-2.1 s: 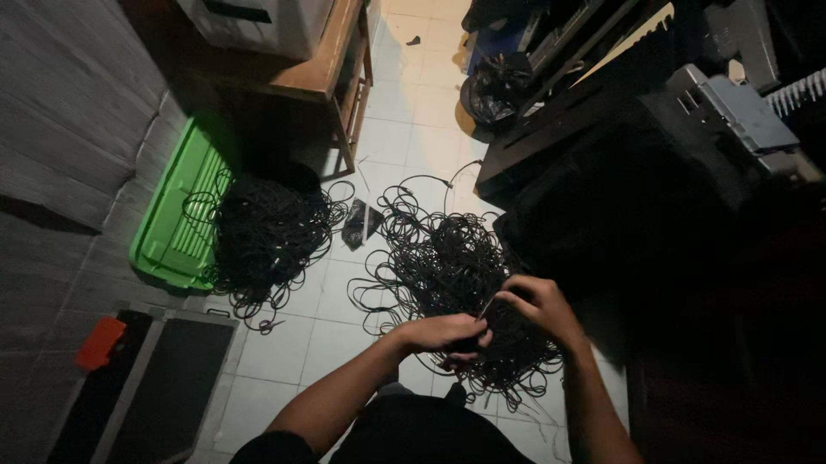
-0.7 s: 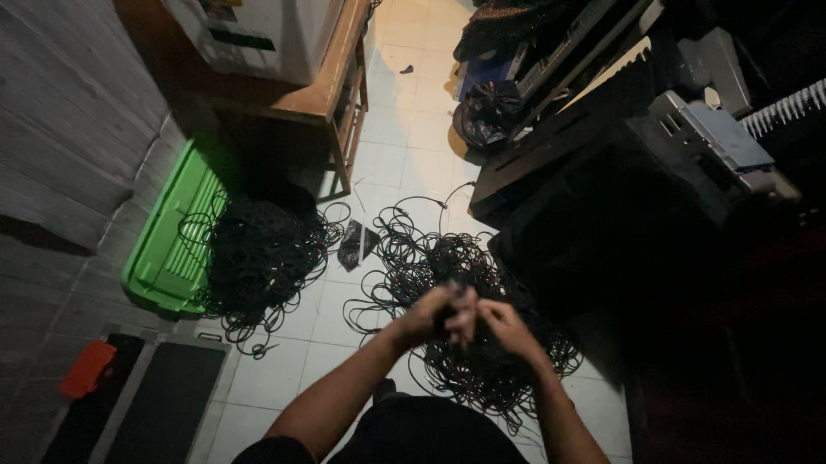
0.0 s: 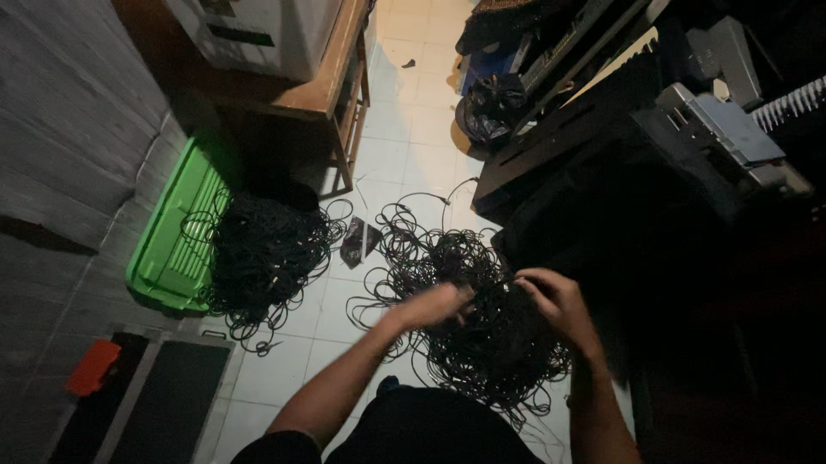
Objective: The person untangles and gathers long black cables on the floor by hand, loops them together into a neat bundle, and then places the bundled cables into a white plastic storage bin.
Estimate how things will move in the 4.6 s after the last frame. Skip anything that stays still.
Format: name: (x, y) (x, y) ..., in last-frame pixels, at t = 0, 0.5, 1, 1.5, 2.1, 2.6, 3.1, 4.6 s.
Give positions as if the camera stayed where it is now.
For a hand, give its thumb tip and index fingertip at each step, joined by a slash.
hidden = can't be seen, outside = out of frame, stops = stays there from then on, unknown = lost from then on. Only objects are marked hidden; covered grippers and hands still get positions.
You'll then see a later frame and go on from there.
coiled black cable: (454, 309) (421, 257) (403, 245) (429, 248) (400, 205) (453, 269) (375, 197) (421, 235)
left hand: (471, 290)/(468, 314) (426, 236)/(435, 256) (425, 245)/(417, 269) (427, 222)/(435, 245) (425, 202)/(421, 226) (455, 252)/(454, 269) (407, 189)/(404, 192) (453, 238)/(446, 254)
right hand: (521, 289)/(516, 280) (467, 309)/(464, 306) (486, 313)/(481, 310) (466, 284)/(462, 285) (490, 299)/(484, 294) (493, 257)/(488, 263) (479, 304)/(477, 297) (495, 298)/(492, 292)

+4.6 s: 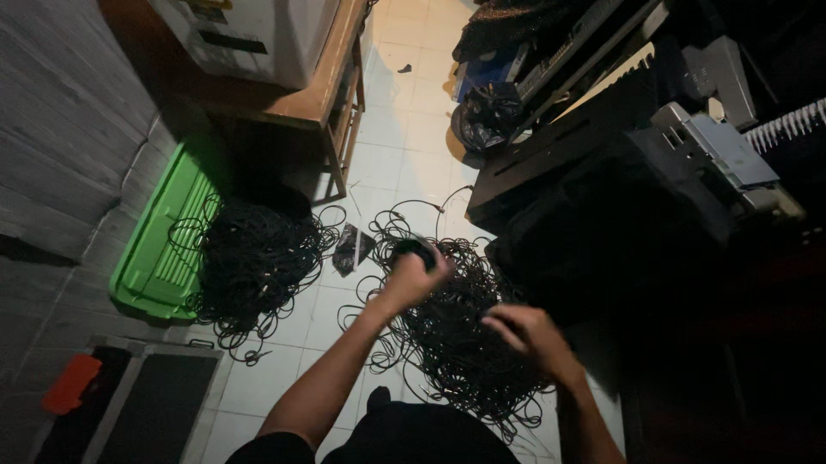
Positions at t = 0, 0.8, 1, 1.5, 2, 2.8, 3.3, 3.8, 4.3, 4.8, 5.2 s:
coiled black cable: (414, 258) (393, 260) (373, 240) (459, 365) (408, 266) (449, 328) (378, 243) (449, 357) (419, 275) (376, 243) (446, 362)
left hand: (446, 262)/(440, 277) (377, 227)/(386, 244) (362, 211)/(379, 226) (483, 349)/(475, 369) (388, 232)/(406, 253) (465, 329)/(461, 336) (372, 216)/(381, 231) (477, 346)/(469, 367) (407, 268)/(409, 280) (402, 229)/(411, 235) (480, 343)/(470, 367)
right hand: (489, 326)/(485, 319) (461, 331)/(463, 331) (460, 344)/(459, 330) (506, 291)/(502, 292) (465, 325)/(462, 320) (497, 279)/(491, 293) (470, 332)/(470, 318) (501, 284)/(502, 290) (480, 313)/(482, 329) (483, 346)/(479, 329) (494, 334)/(489, 322)

